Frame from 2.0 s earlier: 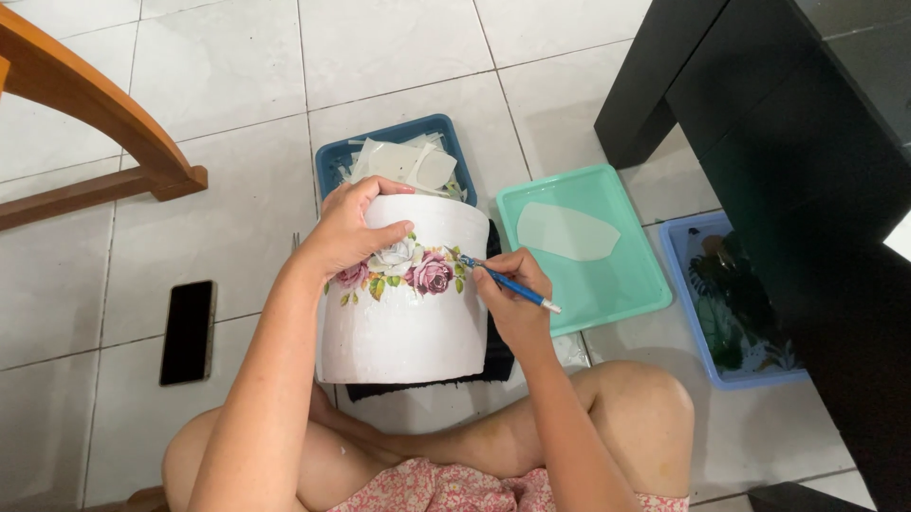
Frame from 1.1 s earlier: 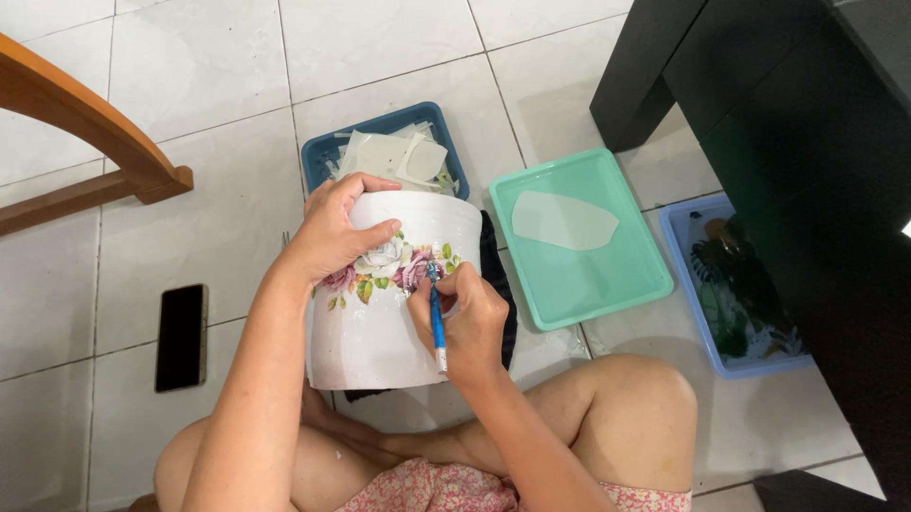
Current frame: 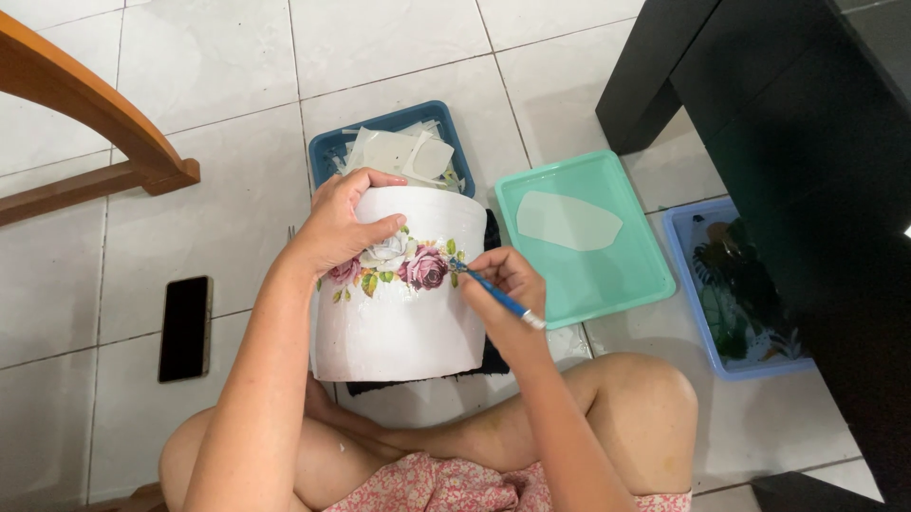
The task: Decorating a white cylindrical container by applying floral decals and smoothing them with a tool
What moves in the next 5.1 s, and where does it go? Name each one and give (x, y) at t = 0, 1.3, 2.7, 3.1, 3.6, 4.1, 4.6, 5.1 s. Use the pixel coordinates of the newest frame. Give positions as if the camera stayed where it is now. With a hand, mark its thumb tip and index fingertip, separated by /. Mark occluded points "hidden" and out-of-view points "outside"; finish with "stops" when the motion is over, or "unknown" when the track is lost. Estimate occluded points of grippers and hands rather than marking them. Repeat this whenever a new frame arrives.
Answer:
blue craft knife: (497, 294) (512, 216) (516, 209) (516, 224) (512, 223) (520, 226) (603, 237) (608, 244)
left hand: (401, 229)/(400, 188) (402, 230)/(400, 189) (401, 229)/(401, 189) (404, 225)/(403, 189) (439, 236)/(410, 190) (435, 215)/(410, 193) (394, 162)/(403, 168) (359, 126)/(357, 117)
right hand: (464, 276)/(471, 269) (480, 233)/(487, 222) (489, 225)/(497, 208) (485, 232)/(492, 224) (483, 232)/(491, 222) (493, 227)/(500, 220) (569, 236)/(580, 229) (582, 241)/(587, 235)

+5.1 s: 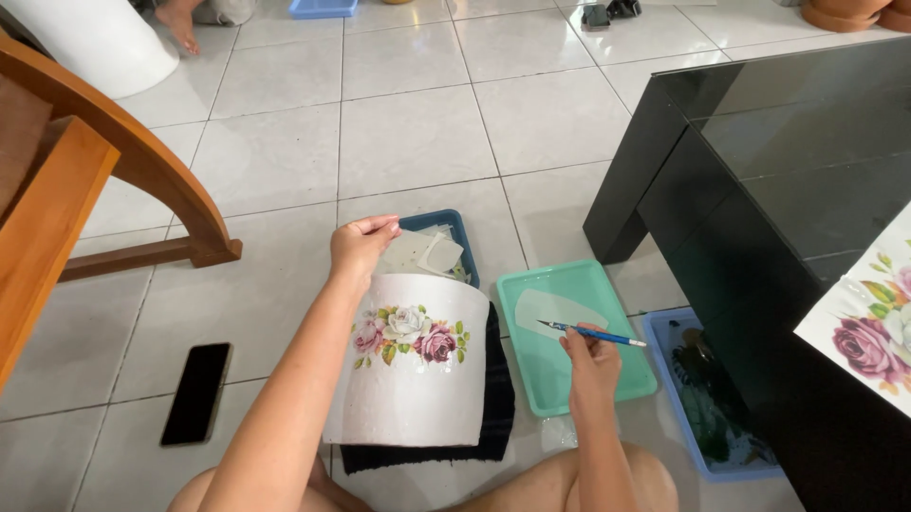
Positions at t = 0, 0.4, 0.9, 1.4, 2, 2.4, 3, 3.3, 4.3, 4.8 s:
left hand: (398, 226)/(397, 218) (393, 209)/(391, 206) (385, 220)/(385, 212) (381, 223)/(382, 213) (388, 200)/(380, 219) (387, 216)/(379, 209) (378, 221)/(382, 214) (386, 231)/(388, 219) (381, 233)/(380, 241) (377, 226)/(380, 225)

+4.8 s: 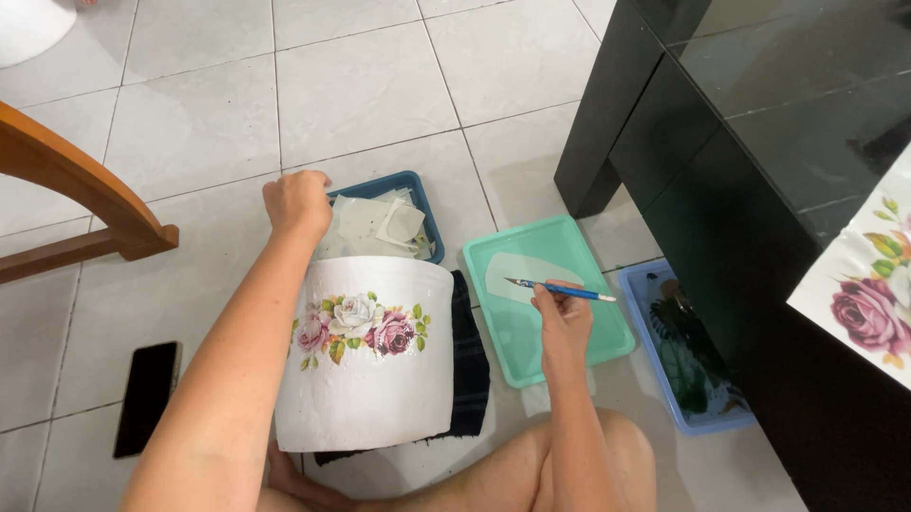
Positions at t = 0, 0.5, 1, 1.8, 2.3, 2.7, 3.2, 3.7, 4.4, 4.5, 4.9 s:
blue craft knife: (562, 290) (556, 315) (471, 338) (451, 341) (443, 359) (437, 367) (469, 319) (467, 294) (478, 298) stops
left hand: (323, 195)/(327, 194) (404, 214)/(404, 221) (411, 294)/(388, 265) (398, 295)/(374, 266) (394, 297)/(374, 267) (395, 297)/(375, 266) (394, 298)/(374, 265) (393, 299)/(375, 266) (398, 297)/(390, 248) (417, 301)/(402, 258) (406, 272)/(399, 259)
right hand: (535, 287)/(544, 284) (534, 296)/(544, 307) (445, 323)/(455, 323) (423, 328)/(430, 322) (417, 341)/(426, 340) (412, 345)/(423, 350) (437, 321)/(441, 309) (436, 307)/(442, 293) (454, 303)/(461, 296) stops

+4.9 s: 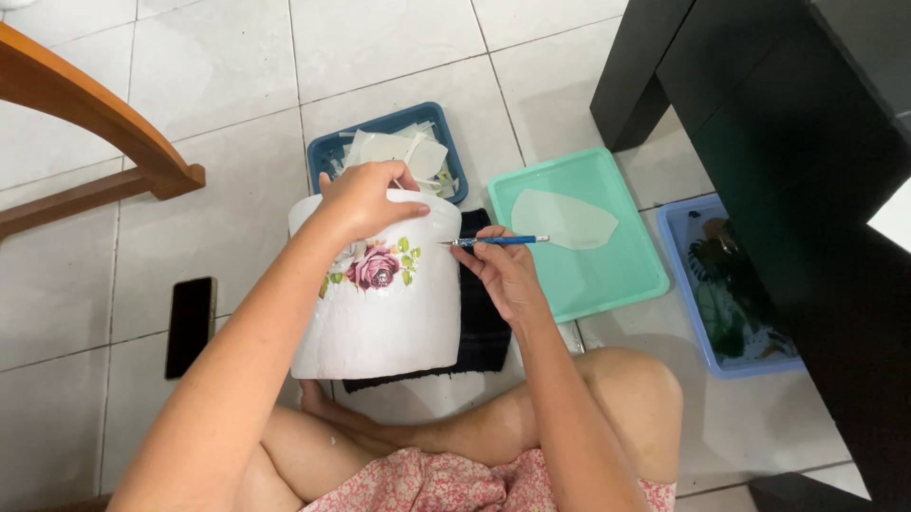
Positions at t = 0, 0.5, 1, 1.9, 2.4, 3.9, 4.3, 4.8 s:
left hand: (421, 207)/(414, 193) (399, 137)/(396, 130) (351, 109)/(355, 98) (348, 122)/(347, 121) (342, 123)/(347, 118) (341, 130)/(347, 128) (336, 139)/(340, 143) (337, 157)/(339, 149)

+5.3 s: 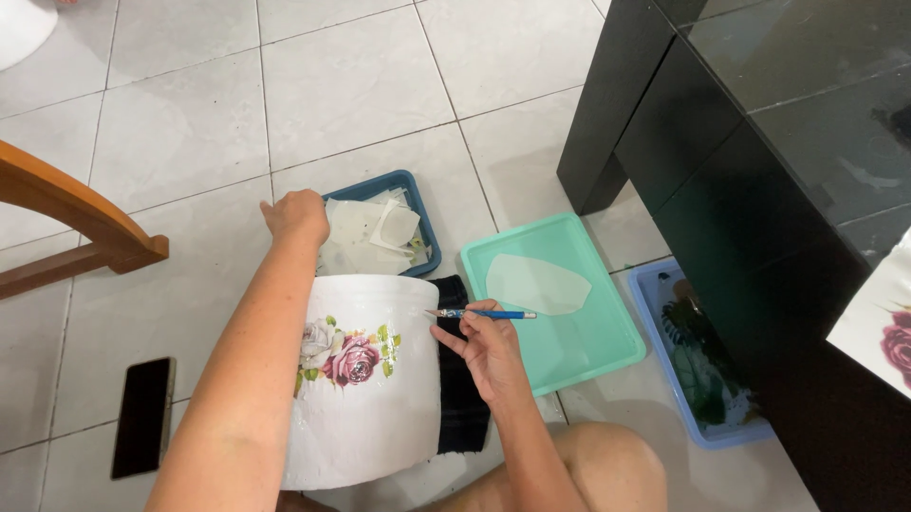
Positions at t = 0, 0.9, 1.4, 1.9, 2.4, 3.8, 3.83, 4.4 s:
blue craft knife: (484, 314) (497, 309) (530, 306) (528, 320) (529, 370) (352, 414) (351, 415) (338, 414)
left hand: (310, 229)/(315, 221) (324, 220)/(321, 217) (263, 162)/(257, 150) (219, 338)/(244, 340) (223, 345)/(260, 333) (304, 362)/(288, 342) (304, 363)/(287, 342) (301, 359)/(279, 344)
right hand: (465, 315)/(469, 310) (480, 308)/(482, 305) (512, 300)/(523, 302) (518, 305)/(521, 315) (517, 351)/(520, 356) (333, 391)/(341, 385) (331, 392)/(340, 386) (319, 388)/(329, 385)

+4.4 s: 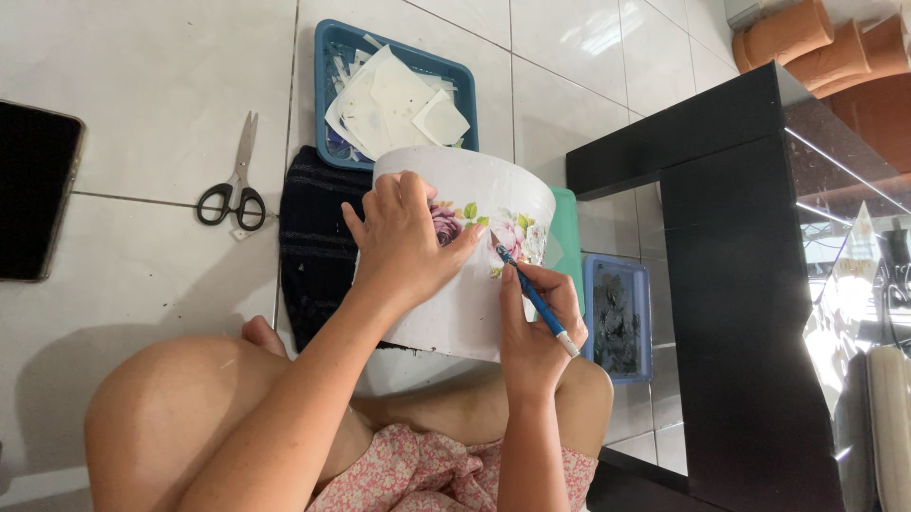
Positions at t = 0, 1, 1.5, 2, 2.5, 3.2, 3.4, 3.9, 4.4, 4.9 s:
blue craft knife: (537, 299) (542, 296) (512, 311) (504, 324) (545, 315) (557, 311) (567, 305) (565, 322) (598, 272) (576, 254)
left hand: (475, 231)/(429, 202) (477, 232)/(428, 202) (476, 238)/(425, 198) (476, 235)/(422, 196) (476, 234)/(424, 195) (477, 232)/(424, 195) (477, 231)/(423, 195) (476, 232)/(423, 195) (482, 258)/(430, 198) (482, 263)/(433, 198)
right hand: (511, 269)/(524, 269) (514, 270)/(524, 265) (496, 281)/(506, 282) (490, 293)/(498, 297) (512, 299)/(523, 294) (516, 301)/(530, 293) (528, 299)/(540, 292) (525, 308)/(540, 303) (569, 268)/(566, 265) (532, 260)/(538, 252)

